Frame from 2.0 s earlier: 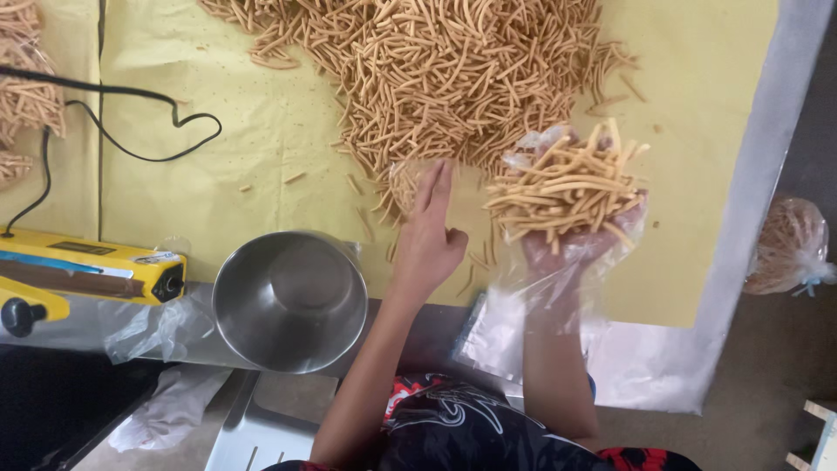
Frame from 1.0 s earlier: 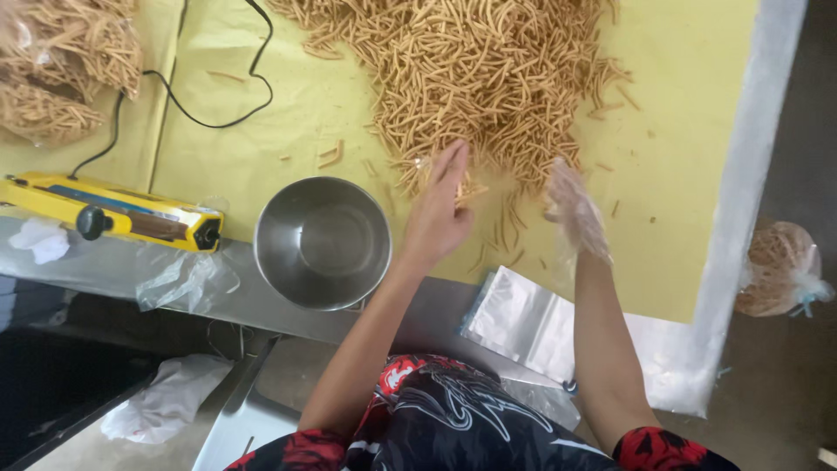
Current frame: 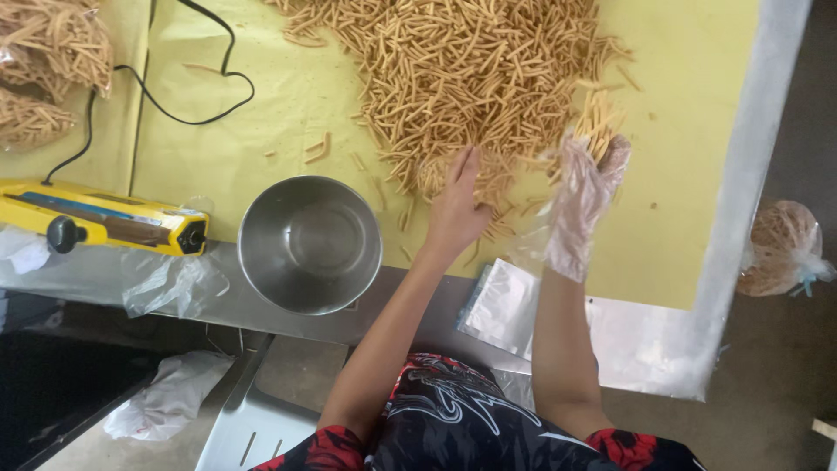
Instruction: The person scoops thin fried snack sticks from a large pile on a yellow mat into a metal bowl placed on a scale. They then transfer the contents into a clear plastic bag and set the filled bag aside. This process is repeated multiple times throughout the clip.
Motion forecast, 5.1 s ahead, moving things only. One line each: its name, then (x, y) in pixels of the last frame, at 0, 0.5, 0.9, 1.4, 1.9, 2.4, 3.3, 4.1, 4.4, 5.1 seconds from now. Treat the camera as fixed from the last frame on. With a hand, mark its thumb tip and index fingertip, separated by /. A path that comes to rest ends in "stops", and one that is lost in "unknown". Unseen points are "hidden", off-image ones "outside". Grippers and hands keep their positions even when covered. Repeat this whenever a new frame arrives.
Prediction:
small clear plastic bag: (468, 179) (471, 187) (322, 270) (339, 239) (342, 248) (350, 244) (304, 255) stops
left hand: (484, 208)/(471, 147) (450, 224)/(450, 144) (312, 291)/(330, 205) (323, 256)/(339, 203) (334, 255)/(346, 246) (347, 266)/(351, 210) (279, 266)/(270, 226) (264, 268)/(252, 233) (260, 287)/(245, 253) (284, 283)/(272, 251)
right hand: (564, 150)/(594, 134) (607, 118)/(610, 102) (580, 198)/(579, 183) (544, 189)/(542, 180) (479, 196)/(510, 153) (478, 190)/(498, 154) (499, 184)/(500, 173) (516, 162)/(534, 145) (366, 212)/(358, 209) (339, 230)/(340, 223)

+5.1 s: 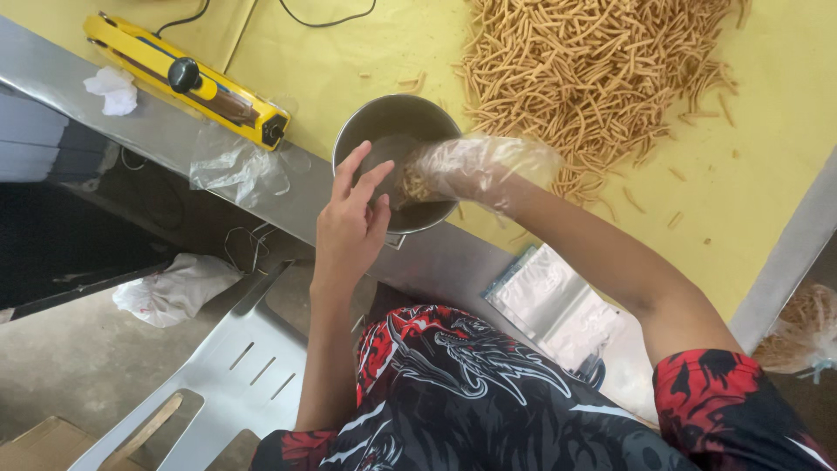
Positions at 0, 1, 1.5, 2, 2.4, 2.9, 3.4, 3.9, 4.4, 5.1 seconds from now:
small clear plastic bag: (416, 182) (416, 182) (416, 182) (444, 169) hidden hidden hidden (427, 172) (442, 159) (341, 56)
left hand: (382, 199)/(386, 163) (392, 175)/(398, 142) (598, 297)/(596, 289) (423, 175)/(420, 139) (428, 182)/(436, 148) (398, 147)/(397, 119) (397, 158)/(395, 130) (406, 153)/(406, 131) (428, 162)/(427, 158) (287, 15)/outside
right hand: (421, 178)/(423, 172) (652, 136)/(657, 146) (767, 223)/(737, 155) (463, 167)/(460, 152) (417, 171)/(405, 164) (403, 172)/(401, 163) (382, 172)/(393, 171) (689, 112)/(709, 82) (616, 262)/(631, 249) (575, 239)/(590, 225)

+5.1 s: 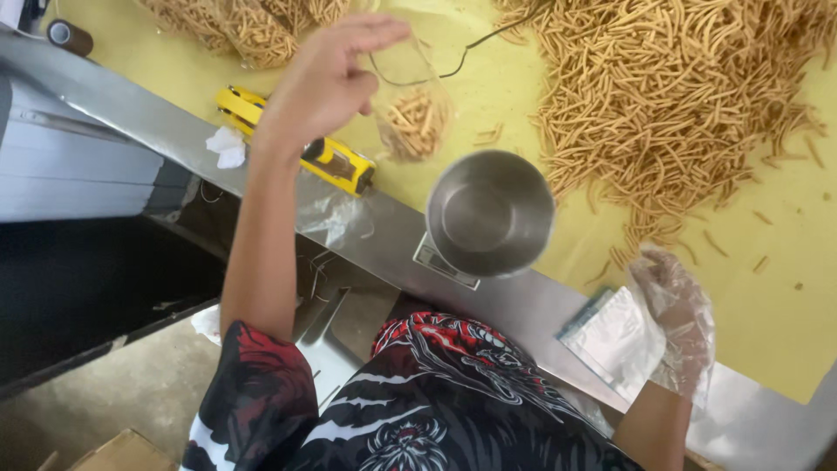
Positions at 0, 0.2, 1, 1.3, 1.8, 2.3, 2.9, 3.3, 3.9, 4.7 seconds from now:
small clear plastic bag: (413, 115) (339, 44) hidden hidden hidden hidden hidden hidden hidden hidden
small clear plastic bag: hidden hidden hidden hidden hidden hidden hidden hidden (618, 194) (588, 101)
left hand: (368, 84)/(409, 30) (296, 28)/outside (339, 187)/(346, 174) (332, 216)/(335, 201) (355, 207)/(361, 194) (413, 303)/(420, 289) (648, 398)/(647, 398) (616, 387)/(615, 386) (582, 180)/(588, 182) (597, 134)/(604, 130)
right hand: (633, 268)/(648, 252) (627, 267)/(642, 254) (499, 28)/(496, 20) (402, 33)/(406, 30) (468, 120)/(448, 110) (523, 190)/(510, 183) (684, 248)/(687, 232) (697, 336)/(700, 328) (714, 237)/(687, 227) (690, 149)/(669, 128)

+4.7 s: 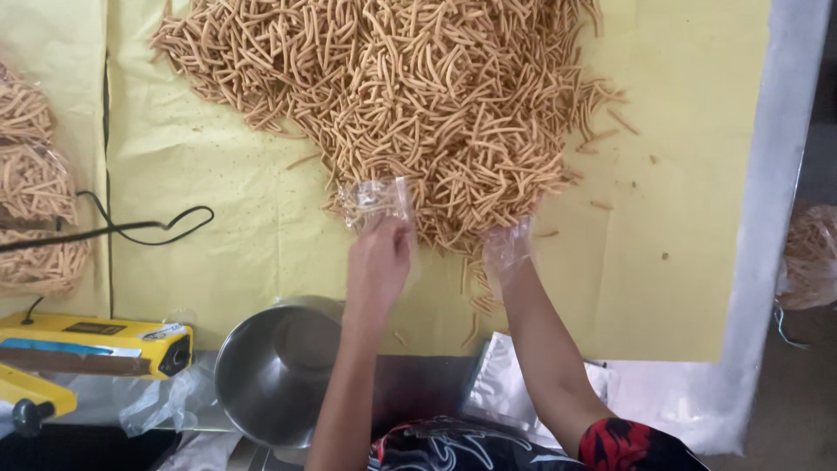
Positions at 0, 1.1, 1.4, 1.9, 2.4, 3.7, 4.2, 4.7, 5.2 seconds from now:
small clear plastic bag: (379, 209) (403, 250) (397, 244) (398, 233) (378, 233) (331, 251) (339, 248) (339, 305) outside
handful of fried snack sticks: hidden (482, 245) (431, 223) hidden hidden hidden hidden hidden hidden
left hand: (403, 238)/(409, 230) (465, 277)/(440, 207) (432, 279)/(409, 196) (399, 251)/(360, 172) (388, 269)/(370, 187) (344, 284)/(316, 214) (371, 278)/(334, 212) (363, 323)/(317, 257) outside/(256, 458)
right hand: (522, 185)/(496, 165) (549, 243)/(548, 182) (593, 237)/(568, 179) (510, 247)/(481, 249) (513, 156)/(483, 138) (430, 209)/(392, 207) (448, 212)/(448, 198) (513, 288)/(516, 257) (579, 284)/(574, 274)

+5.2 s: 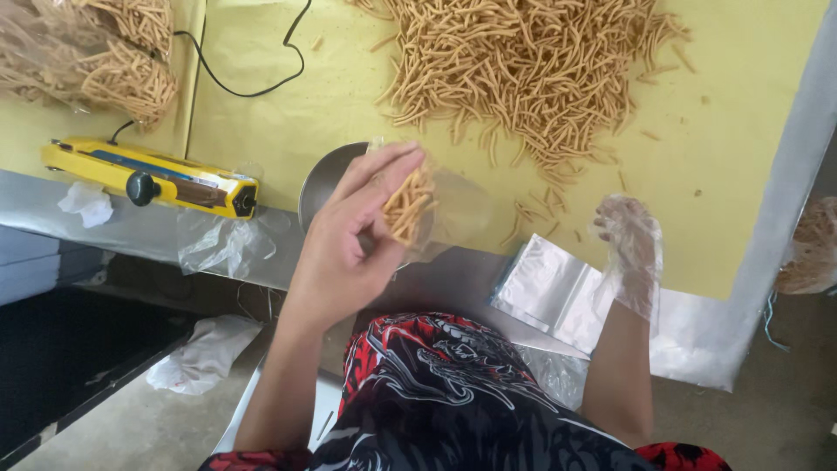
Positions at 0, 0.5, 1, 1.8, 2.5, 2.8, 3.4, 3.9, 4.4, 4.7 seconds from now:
small clear plastic bag: (418, 207) (399, 192) (411, 179) (380, 205) stops
left hand: (385, 246)/(410, 167) (373, 227)/(388, 168) (394, 208)/(392, 163) (323, 245)/(313, 211) (334, 237)/(324, 203) (324, 246)/(316, 215) (327, 247)/(323, 218) (325, 250)/(319, 221) (323, 245)/(317, 214) (311, 253)/(306, 223)
right hand: (618, 204)/(612, 200) (580, 196)/(587, 190) (515, 215)/(557, 175) (532, 198)/(542, 199) (448, 178)/(453, 146) (552, 150)/(552, 130) (507, 229)/(503, 211) (500, 203)/(494, 193) (441, 200)/(444, 175) (426, 156)/(422, 139)

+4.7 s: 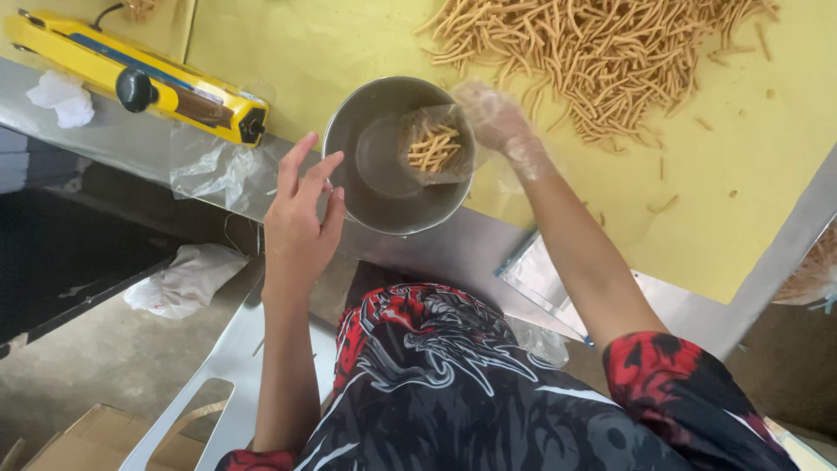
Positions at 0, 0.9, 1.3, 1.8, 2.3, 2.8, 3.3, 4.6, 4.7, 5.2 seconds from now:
small clear plastic bag: (435, 145) (435, 145) (435, 145) (435, 145) (435, 145) (421, 129) outside outside stops
small clear plastic bag: hidden hidden hidden hidden hidden hidden hidden (577, 259) (574, 218) (568, 23)
left hand: (337, 193)/(338, 158) (339, 205)/(339, 173) (349, 194)/(348, 160) (343, 199)/(343, 164) (356, 192)/(357, 156) (389, 108)/(424, 64) outside (571, 248)/(570, 247) (560, 199)/(567, 195) (564, 22)/(555, 9)
right hand: (460, 112)/(458, 93) (513, 144)/(512, 131) (548, 120)/(558, 100) (516, 192)/(519, 184) (500, 204)/(503, 199) (497, 188)/(504, 184) (496, 184)/(506, 182) (687, 303)/(680, 299) (672, 259)/(660, 253) (676, 55)/(645, 47)

